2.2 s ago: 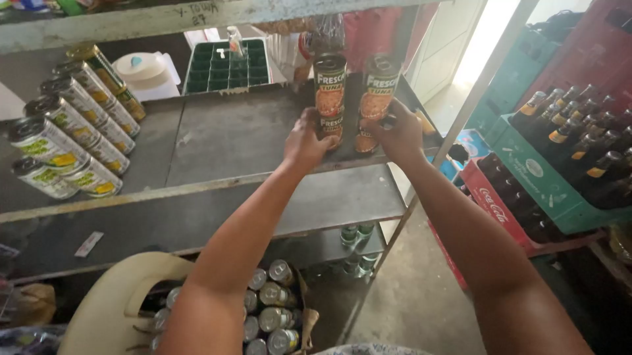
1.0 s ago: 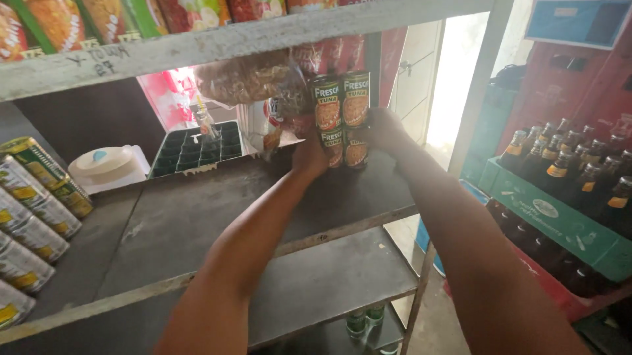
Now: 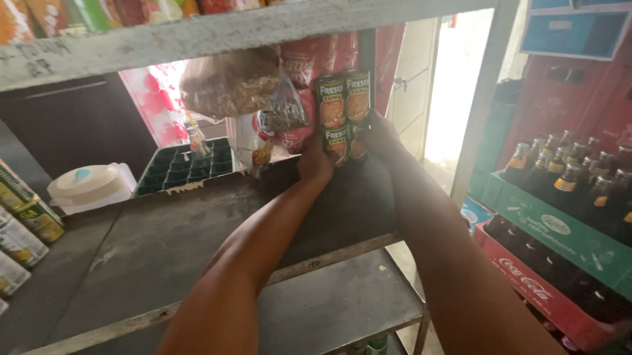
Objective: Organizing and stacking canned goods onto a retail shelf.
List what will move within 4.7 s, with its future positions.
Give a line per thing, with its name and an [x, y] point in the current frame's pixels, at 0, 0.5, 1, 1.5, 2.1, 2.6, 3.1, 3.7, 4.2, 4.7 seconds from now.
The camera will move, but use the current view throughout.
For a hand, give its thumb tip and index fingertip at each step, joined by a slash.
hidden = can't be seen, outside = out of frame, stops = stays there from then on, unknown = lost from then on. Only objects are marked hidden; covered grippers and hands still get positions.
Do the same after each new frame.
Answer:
stack of two Fresca tuna cans: [358, 114] [358, 109] [358, 109] [361, 110] [343, 71] stops
left hand: [335, 154]/[317, 127] [337, 151]/[319, 131] [339, 150]/[320, 133] [340, 151]/[322, 137] [317, 208]/[315, 201] outside outside outside outside unknown
right hand: [357, 133]/[363, 110] [359, 132]/[371, 107] [357, 136]/[369, 113] [361, 140]/[384, 115] [311, 174]/[311, 174] outside unknown

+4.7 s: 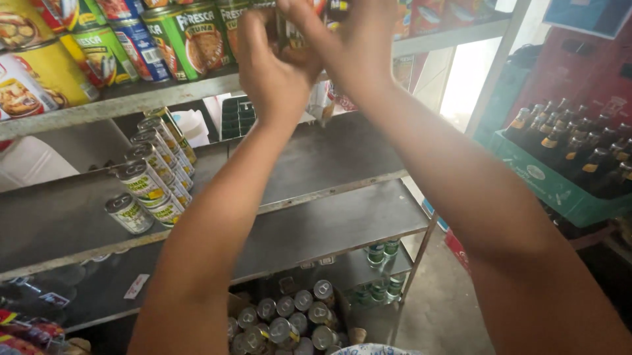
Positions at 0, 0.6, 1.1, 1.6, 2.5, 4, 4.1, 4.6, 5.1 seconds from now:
stack of two Fresca tuna cans: [301, 20] [364, 112] [389, 118] [409, 110] [414, 94] [411, 98] stops
left hand: [323, 40]/[275, 17] [372, 151]/[346, 139] [393, 144]/[375, 140] [409, 141]/[395, 123] [399, 122]/[394, 112] [340, 155]/[339, 150] [318, 143]/[317, 135] [200, 53]/[179, 15] [182, 41]/[170, 14]

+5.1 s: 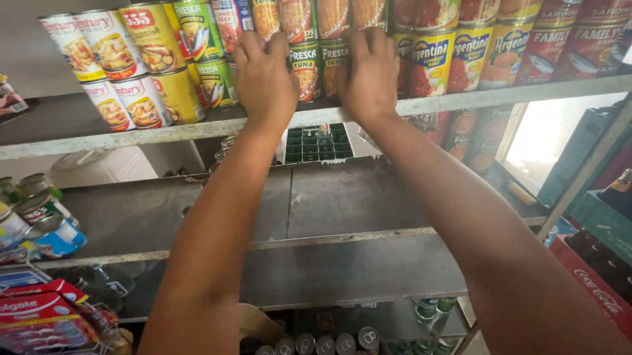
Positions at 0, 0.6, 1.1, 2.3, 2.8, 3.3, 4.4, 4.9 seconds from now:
stack of two Fresca tuna cans: [269, 35] [269, 35] [304, 34] [338, 41] [354, 27] [458, 108] [477, 150] [484, 140]
left hand: [286, 72]/[283, 49] [314, 38]/outside [320, 40]/outside [354, 74]/[316, 36] [370, 56]/[331, 6] [451, 164]/[407, 113] [471, 171]/[455, 157] [476, 173]/[461, 147]
right hand: [343, 67]/[347, 34] [338, 68]/[341, 35] [338, 67]/[343, 35] [334, 31]/[351, 10] [371, 15]/[372, 21] [457, 132]/[459, 79] [466, 169]/[483, 145] [477, 157]/[493, 136]

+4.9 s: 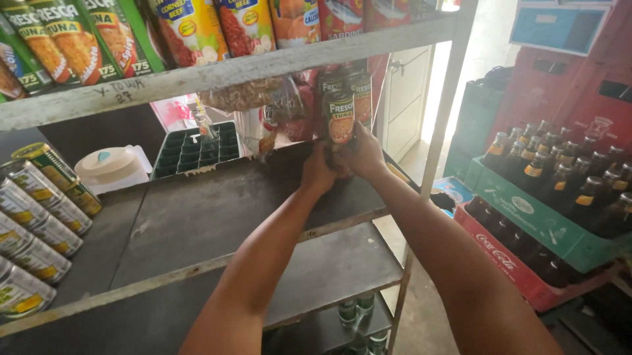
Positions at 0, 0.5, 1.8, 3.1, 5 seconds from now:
left hand: [345, 167]/[325, 140] [346, 151]/[331, 130] [355, 202]/[349, 196] outside outside
right hand: [335, 148]/[348, 123] [343, 145]/[361, 110] [393, 178]/[396, 173] outside outside

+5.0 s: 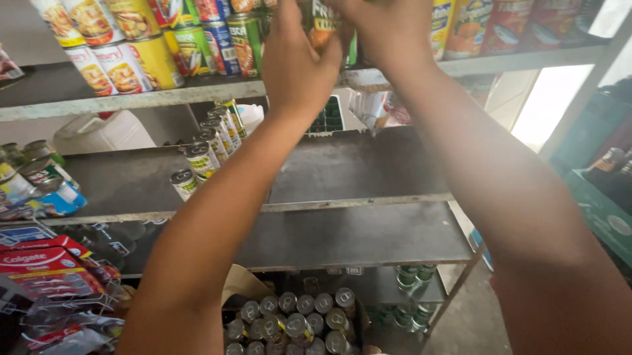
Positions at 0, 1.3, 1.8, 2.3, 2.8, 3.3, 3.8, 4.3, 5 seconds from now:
stack of two Fresca tuna cans: [326, 15] [490, 123] [488, 119] [485, 115] [486, 117] [486, 110] stops
left hand: [340, 34]/outside [479, 150]/[468, 128] [479, 148]/[472, 129] [476, 141]/[468, 135] [474, 141]/[468, 135] [470, 140]/[469, 129] [342, 20]/outside [342, 17]/outside [328, 9]/[314, 8]
right hand: outside [488, 137]/[512, 110] [492, 131]/[512, 107] [488, 130]/[507, 106] [489, 132]/[511, 111] [476, 129]/[475, 120] [370, 23]/outside [330, 6]/outside outside

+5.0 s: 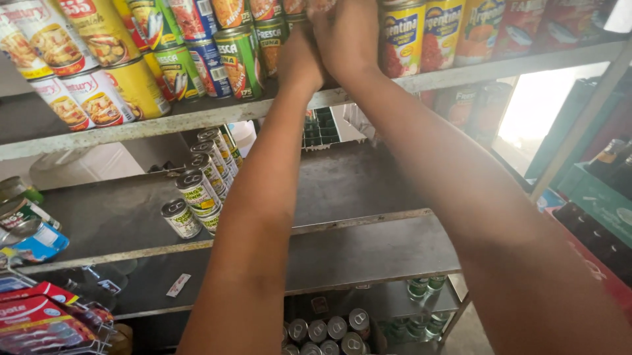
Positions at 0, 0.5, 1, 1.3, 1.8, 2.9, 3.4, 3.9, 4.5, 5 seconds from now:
stack of two Fresca tuna cans: [320, 15] [317, 14] [341, 54] [442, 117] [478, 139] [471, 123] [470, 121] [478, 120] [468, 130] [468, 130]
left hand: [331, 28]/[314, 27] [321, 26]/[308, 3] [373, 63]/[339, 32] [436, 156]/[408, 128] [473, 167]/[458, 146] [461, 153]/[452, 136] [460, 148]/[451, 137] [461, 170]/[452, 165] [402, 141]/[399, 138] [256, 62]/[237, 23]

